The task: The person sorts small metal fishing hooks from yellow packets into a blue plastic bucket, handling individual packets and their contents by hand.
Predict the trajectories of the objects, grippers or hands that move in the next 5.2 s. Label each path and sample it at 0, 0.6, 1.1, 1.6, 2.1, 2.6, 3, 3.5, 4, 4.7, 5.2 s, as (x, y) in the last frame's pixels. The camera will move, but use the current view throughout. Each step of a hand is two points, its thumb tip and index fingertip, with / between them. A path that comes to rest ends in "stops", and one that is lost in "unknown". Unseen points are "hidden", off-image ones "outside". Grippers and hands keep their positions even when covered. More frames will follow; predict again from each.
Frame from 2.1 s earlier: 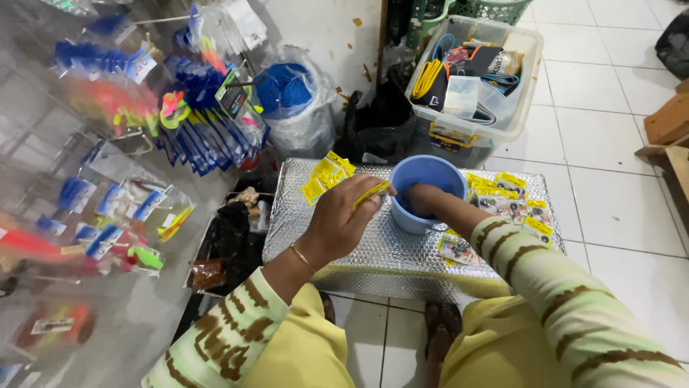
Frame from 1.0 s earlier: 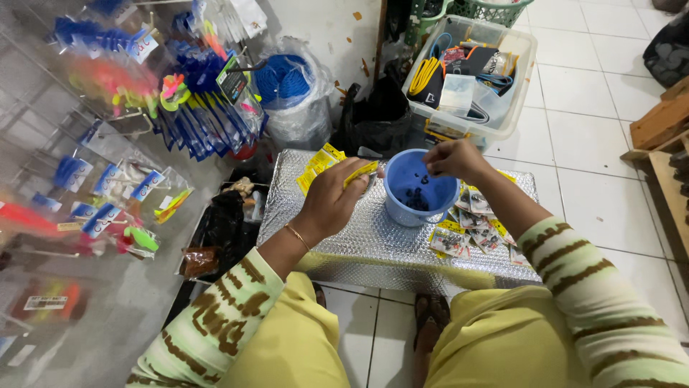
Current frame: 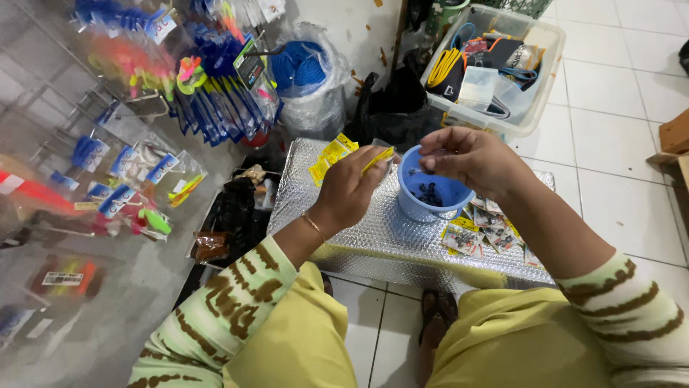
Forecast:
yellow packet with black hooks: (379, 158) (393, 171) (391, 168) (385, 169) (393, 174) (395, 174) (397, 178) (393, 183) (395, 192) (395, 184) (392, 183)
small black metal hook: (413, 171) (407, 170) (399, 177) (396, 200) hidden hidden hidden hidden hidden hidden hidden
left hand: (381, 155)/(398, 155) (398, 171)/(404, 160) (393, 167)/(402, 159) (380, 163)/(396, 162) (387, 168)/(401, 166) (388, 169)/(401, 169) (392, 173)/(407, 176) (388, 171)/(406, 174) (390, 172)/(407, 178) (393, 159)/(408, 170) (389, 160)/(402, 172)
right hand: (431, 168)/(426, 145) (405, 171)/(416, 155) (399, 174)/(409, 169) (393, 189)/(392, 179) (395, 205)/(385, 212) (398, 204)/(393, 200) (398, 205)/(388, 207) (402, 213)/(396, 212) (418, 193)/(415, 193) (422, 200)/(423, 199) (447, 171)/(439, 160)

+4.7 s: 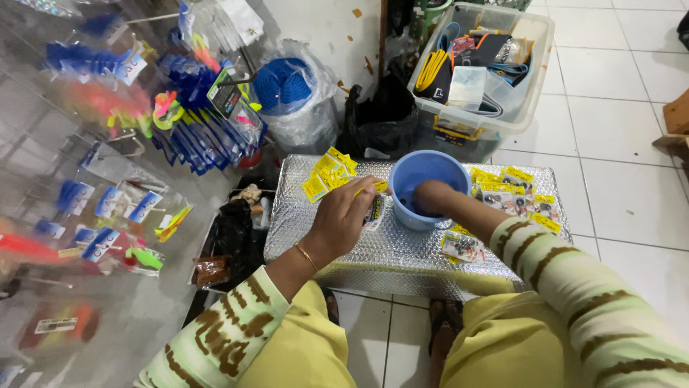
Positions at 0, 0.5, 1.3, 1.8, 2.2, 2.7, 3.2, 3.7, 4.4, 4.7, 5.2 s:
small black metal hook: hidden (430, 175) (438, 175) (440, 168) (435, 180) (445, 167) (434, 174) (437, 174) (436, 181) stops
right hand: (418, 206)/(419, 205) (436, 178)/(427, 167) (443, 171)/(439, 165) (445, 163)/(444, 164) (446, 169)/(444, 170) (450, 167)/(445, 171) (441, 172)/(441, 169) (440, 174)/(441, 178) (441, 176)/(442, 175) (440, 180)/(441, 181) (441, 174)/(438, 180)

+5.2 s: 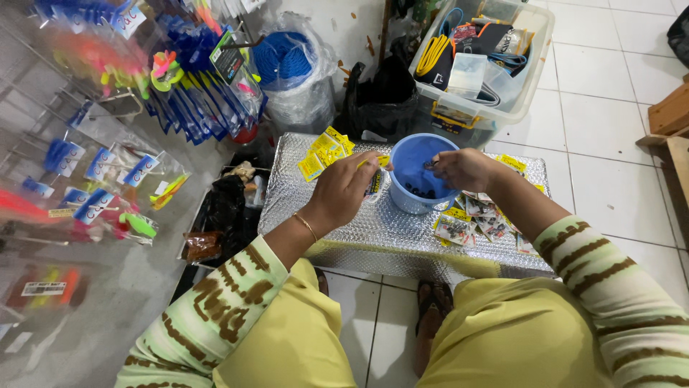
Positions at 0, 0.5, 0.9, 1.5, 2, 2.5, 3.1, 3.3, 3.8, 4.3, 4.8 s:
yellow packet with black hooks: (377, 178) (376, 175) (383, 182) (384, 178) (386, 178) (380, 198) (378, 185) (375, 183) (375, 177) (373, 177) (384, 189)
small black metal hook: (430, 165) (439, 135) (386, 187) hidden hidden hidden hidden hidden hidden hidden hidden
small black metal hook: hidden hidden hidden hidden hidden hidden hidden hidden hidden (426, 153) (388, 190)
left hand: (373, 153)/(390, 161) (371, 155)/(389, 164) (378, 158)/(392, 175) (380, 165)/(396, 176) (378, 164)/(397, 182) (387, 166)/(404, 186) (372, 155)/(395, 186) (370, 155)/(392, 179) (367, 150)/(392, 173) (367, 148)/(392, 171) (379, 162)/(400, 189)
right hand: (438, 156)/(435, 162) (444, 144)/(447, 129) (390, 181)/(392, 189) (386, 206)/(385, 207) (390, 213)/(388, 213) (387, 197)/(388, 196) (418, 142)/(422, 143) (423, 177)/(414, 175) (416, 182)/(418, 180) (431, 149)/(427, 141) (396, 191)/(394, 186)

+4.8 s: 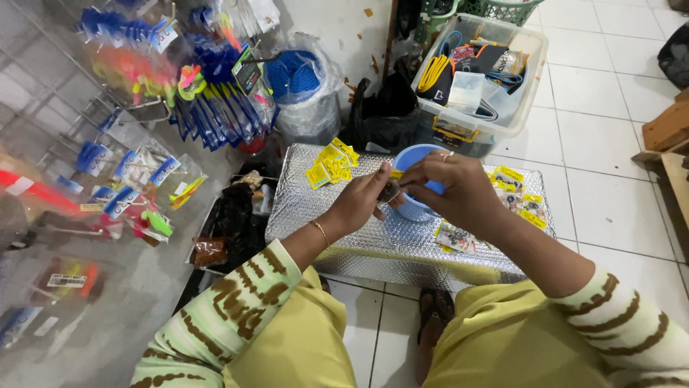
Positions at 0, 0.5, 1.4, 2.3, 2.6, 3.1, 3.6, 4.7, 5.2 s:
left hand: (387, 163)/(405, 190) (389, 164)/(410, 193) (397, 167)/(414, 202) (406, 186)/(408, 189) (400, 178)/(401, 183) (394, 180)/(398, 182) (401, 186)/(402, 187) stops
right hand: (402, 188)/(400, 183) (390, 202)/(386, 205) (398, 197)/(398, 188) (411, 188)/(417, 182) (408, 183)/(411, 176) (405, 185)/(407, 180) (414, 183)/(410, 177) (407, 179)/(401, 173) (404, 185)/(395, 183)

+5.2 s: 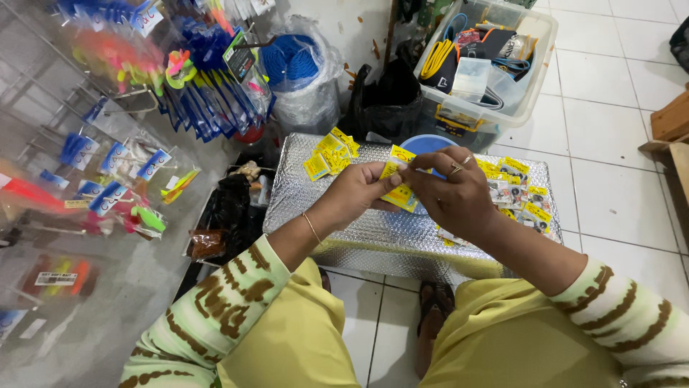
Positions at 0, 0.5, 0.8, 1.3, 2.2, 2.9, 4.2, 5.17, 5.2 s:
yellow packet with black hooks: (401, 182) (397, 167) (411, 170) (402, 168) (419, 175) (493, 190) hidden (490, 185) (490, 185)
left hand: (404, 176)/(407, 177) (390, 157)/(396, 161) (403, 161)/(406, 159) (397, 157)/(395, 149) (405, 198)/(413, 191) (394, 210)/(397, 199) (353, 145)/(354, 117) (345, 145)/(338, 116) (345, 145)/(339, 117)
right hand: (410, 177)/(401, 175) (409, 170)/(417, 147) (406, 166)/(416, 169) (410, 173)/(406, 163) (433, 162)/(431, 160) (503, 177)/(503, 175) (431, 135)/(418, 128) (308, 215)/(310, 198) (309, 219)/(312, 201)

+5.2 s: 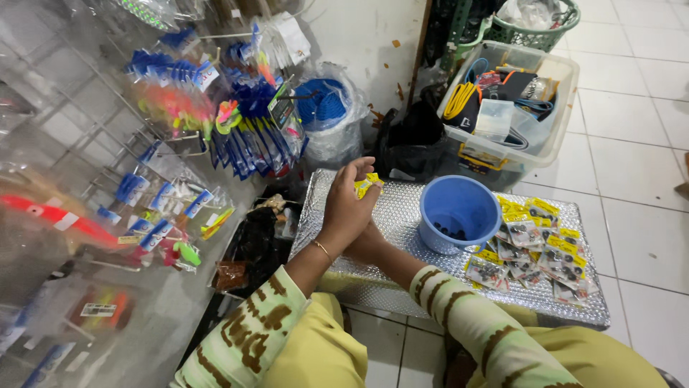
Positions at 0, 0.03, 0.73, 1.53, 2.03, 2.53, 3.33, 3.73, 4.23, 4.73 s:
flat yellow packet: hidden hidden (357, 256) (442, 213) (454, 225) (456, 232) (457, 237) (456, 241) (453, 251) (450, 242)
left hand: (379, 189)/(373, 162) (379, 189)/(373, 162) (388, 196)/(386, 180) (441, 213)/(441, 208) (450, 230)/(451, 225) (449, 245)/(448, 237) (448, 246)/(446, 246) (446, 235)/(459, 239) (462, 258)/(471, 249) (468, 248)/(473, 239)
right hand: (335, 252)/(338, 234) (336, 255)/(339, 238) (367, 268)/(364, 265) (465, 220)/(454, 224) (459, 236)/(463, 219) (462, 230)/(459, 225) (471, 222)/(470, 224) (465, 227)/(463, 229) (472, 223)/(466, 230) (459, 231)/(472, 228)

